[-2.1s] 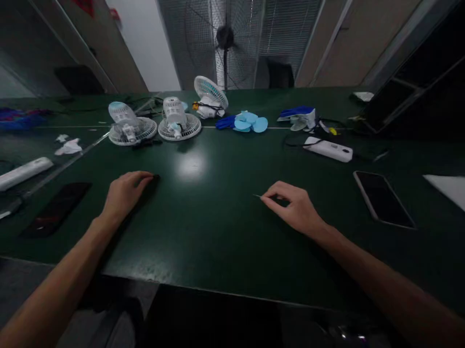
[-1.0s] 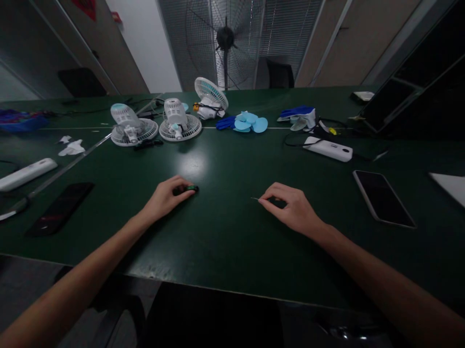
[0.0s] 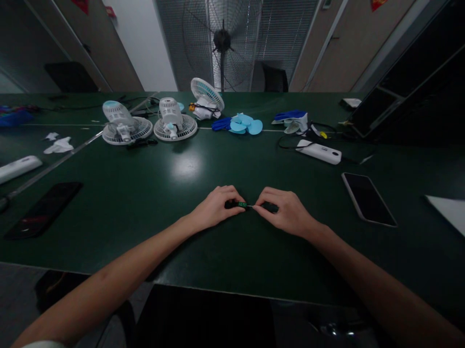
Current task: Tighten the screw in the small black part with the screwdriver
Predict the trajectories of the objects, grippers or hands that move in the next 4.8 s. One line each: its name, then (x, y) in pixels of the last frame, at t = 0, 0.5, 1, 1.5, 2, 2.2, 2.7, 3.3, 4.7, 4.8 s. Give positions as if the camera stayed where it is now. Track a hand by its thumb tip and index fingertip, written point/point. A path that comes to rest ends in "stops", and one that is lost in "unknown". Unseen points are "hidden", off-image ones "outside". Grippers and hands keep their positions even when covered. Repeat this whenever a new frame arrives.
dark-handled screwdriver: (267, 206) (274, 198) (273, 199) (272, 200) stops
small black plastic part: (240, 206) (240, 206) (220, 221) (147, 179) (148, 179) (149, 179) (149, 179) (149, 179) (156, 181) (166, 184)
tiny green circuit board: (242, 205) hidden hidden hidden hidden hidden hidden hidden (156, 179) (167, 182)
left hand: (245, 211)/(245, 207) (244, 211)/(245, 206) (220, 231)/(229, 225) (150, 184)/(150, 176) (142, 179)/(144, 176) (140, 180)/(142, 178) (139, 175)/(140, 168) (144, 177)/(148, 173) (157, 182)/(157, 178) (167, 186)/(167, 181)
right hand: (257, 209)/(258, 209) (260, 198)/(259, 200) (260, 199)/(260, 200) stops

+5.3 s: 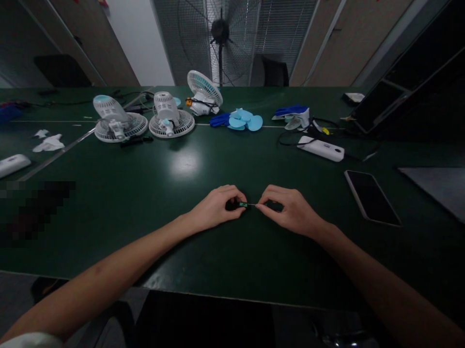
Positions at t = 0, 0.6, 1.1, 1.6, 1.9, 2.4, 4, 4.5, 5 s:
dark-handled screwdriver: (270, 205) (269, 200) (277, 195) stops
small black plastic part: (240, 206) (242, 206) (240, 205) (228, 203) (228, 203) (228, 203) (143, 170) stops
left hand: (245, 211)/(248, 206) (245, 213)/(248, 206) (239, 211)/(246, 204) (206, 199)/(212, 195) (185, 183)/(186, 177) (204, 198)/(210, 183) (144, 174)/(138, 169) (144, 174)/(137, 169) (141, 171)/(139, 169)
right hand: (260, 208)/(260, 208) (259, 200)/(258, 202) (267, 195)/(266, 193) (266, 196)/(264, 192) (265, 194)/(266, 189) (266, 192)/(265, 187) unknown

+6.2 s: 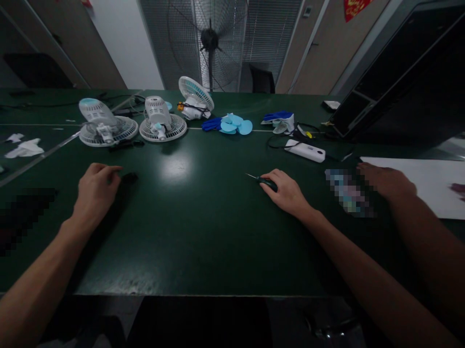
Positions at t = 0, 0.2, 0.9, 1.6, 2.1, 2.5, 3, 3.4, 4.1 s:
dark-handled screwdriver: (265, 182) (265, 182) (265, 181) (265, 181) (265, 181) (265, 181) (264, 183) (257, 199) (249, 207)
small black plastic part: (130, 178) (130, 178) (130, 178) (126, 176) (127, 177) (127, 177) (147, 180) (222, 201) (220, 203)
tiny green circuit board: hidden hidden hidden hidden hidden hidden (148, 178) (221, 201) (223, 203)
left hand: (119, 175)/(122, 169) (121, 172)/(126, 166) (130, 176)/(134, 171) (124, 177)/(124, 172) (126, 176)/(124, 170) (128, 177)/(124, 172) (150, 181)/(148, 176) (222, 205)/(226, 199) (223, 208)/(226, 204)
right hand: (263, 185)/(260, 180) (263, 185)/(260, 180) (263, 185)/(260, 180) (262, 185)/(260, 180) (263, 185)/(260, 179) (262, 185)/(261, 180) (261, 187)/(259, 181) (254, 204)/(250, 198) (243, 209)/(236, 203)

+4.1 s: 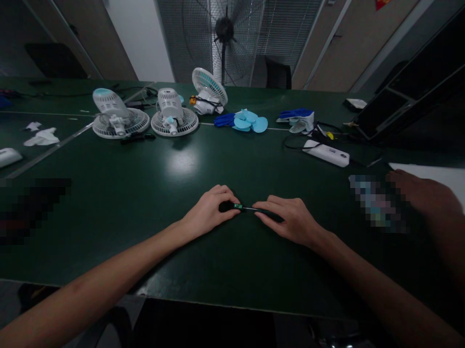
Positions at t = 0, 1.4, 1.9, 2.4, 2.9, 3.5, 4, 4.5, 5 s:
dark-handled screwdriver: (264, 212) (274, 200) (274, 200) (273, 200) (273, 201) (273, 201) (273, 201) (272, 202) (276, 206)
small black plastic part: (235, 207) (144, 173) (143, 174) (143, 174) (143, 174) (143, 174) (143, 174) (142, 172) (249, 208)
tiny green circuit board: (238, 206) hidden hidden hidden hidden hidden hidden (142, 170) (254, 209)
left hand: (238, 212)/(241, 208) (141, 180)/(142, 166) (130, 181)/(131, 168) (143, 174)/(142, 161) (144, 174)/(145, 162) (144, 172)/(142, 161) (145, 174)/(144, 162) (147, 176)/(143, 165) (249, 216)/(254, 210)
right hand: (260, 215)/(252, 207) (268, 204)/(261, 196) (268, 205)/(261, 196) (267, 205)/(261, 197) (267, 205)/(261, 197) (267, 205)/(260, 197) (267, 206)/(260, 197) (267, 207)/(260, 198) (269, 212)/(262, 205)

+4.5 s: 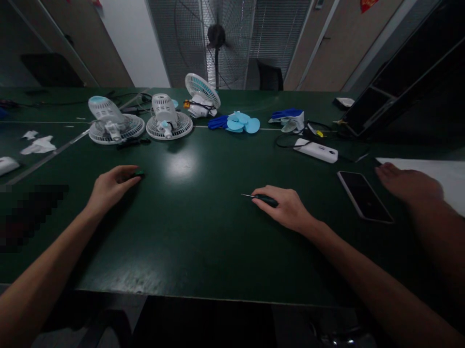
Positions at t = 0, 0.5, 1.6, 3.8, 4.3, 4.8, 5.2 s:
small black plastic part: (138, 175) (240, 205) (237, 206) (140, 176) stops
tiny green circuit board: (137, 173) (243, 204) hidden (133, 186) stops
left hand: (143, 179)/(139, 168) (241, 213)/(245, 206) (238, 210)/(240, 205) unknown

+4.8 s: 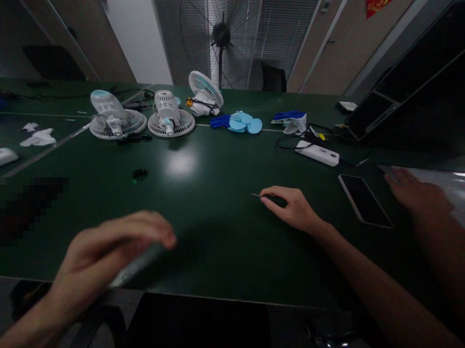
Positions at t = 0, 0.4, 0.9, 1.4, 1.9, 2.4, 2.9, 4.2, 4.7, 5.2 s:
small black plastic part: (140, 173) (140, 173) (140, 173) (140, 173) (140, 173) (140, 173) (140, 173) (150, 173) (157, 172) (231, 204)
tiny green circuit board: (135, 182) (138, 181) hidden hidden hidden hidden hidden (150, 171) (157, 171) (231, 203)
left hand: (143, 239)/(157, 227) (139, 182)/(136, 182) (130, 177)/(131, 169) (138, 164)/(141, 158) (140, 166)/(143, 161) (142, 169)/(140, 159) (144, 171)/(143, 161) (151, 176)/(151, 169) (156, 175)/(155, 170) (231, 208)/(234, 205)

